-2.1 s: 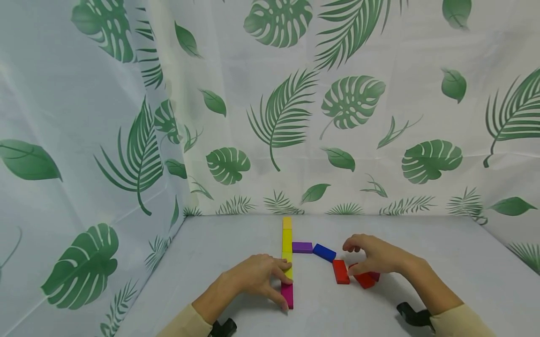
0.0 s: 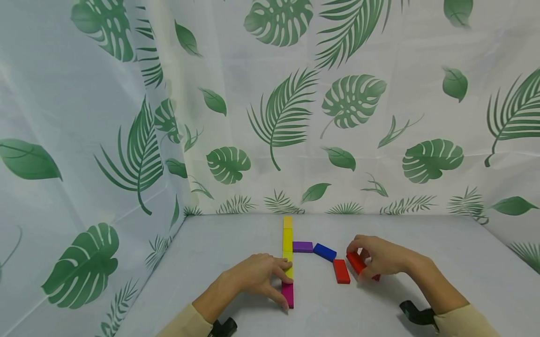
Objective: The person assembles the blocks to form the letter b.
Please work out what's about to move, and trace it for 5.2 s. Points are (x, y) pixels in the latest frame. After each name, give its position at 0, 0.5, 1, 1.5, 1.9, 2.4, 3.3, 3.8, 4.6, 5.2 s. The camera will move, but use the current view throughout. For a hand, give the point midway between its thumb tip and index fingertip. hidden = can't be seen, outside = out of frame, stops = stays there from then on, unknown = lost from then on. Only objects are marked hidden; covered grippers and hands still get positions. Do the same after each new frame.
red rectangular block: (357, 264) (344, 253) (334, 262) (330, 273) (328, 280) (329, 289) (334, 291) stops
right hand: (360, 266) (348, 255) (335, 262) (333, 272) (331, 280) (329, 289) (332, 290) stops

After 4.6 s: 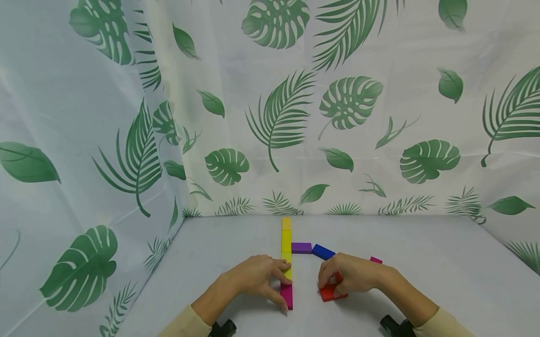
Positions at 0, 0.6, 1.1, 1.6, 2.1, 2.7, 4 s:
magenta rectangular block: (376, 261) (376, 261) (376, 261) (376, 261) (376, 261) (376, 261) (351, 255)
right hand: (333, 291) (333, 292) (338, 268) (348, 260) (358, 260) (370, 265) (351, 254)

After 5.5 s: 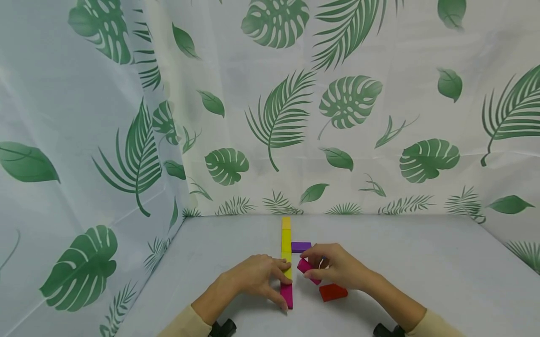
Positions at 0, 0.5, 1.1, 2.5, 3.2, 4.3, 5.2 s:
magenta rectangular block: (309, 271) (307, 281) (305, 285) (306, 292) stops
right hand: (311, 266) (309, 276) (307, 283) (309, 290) (309, 290) (335, 292) (334, 293)

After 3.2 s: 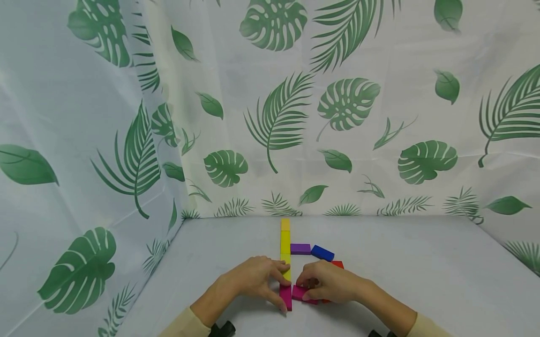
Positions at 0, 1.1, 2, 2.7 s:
right hand: (307, 292) (334, 294) stops

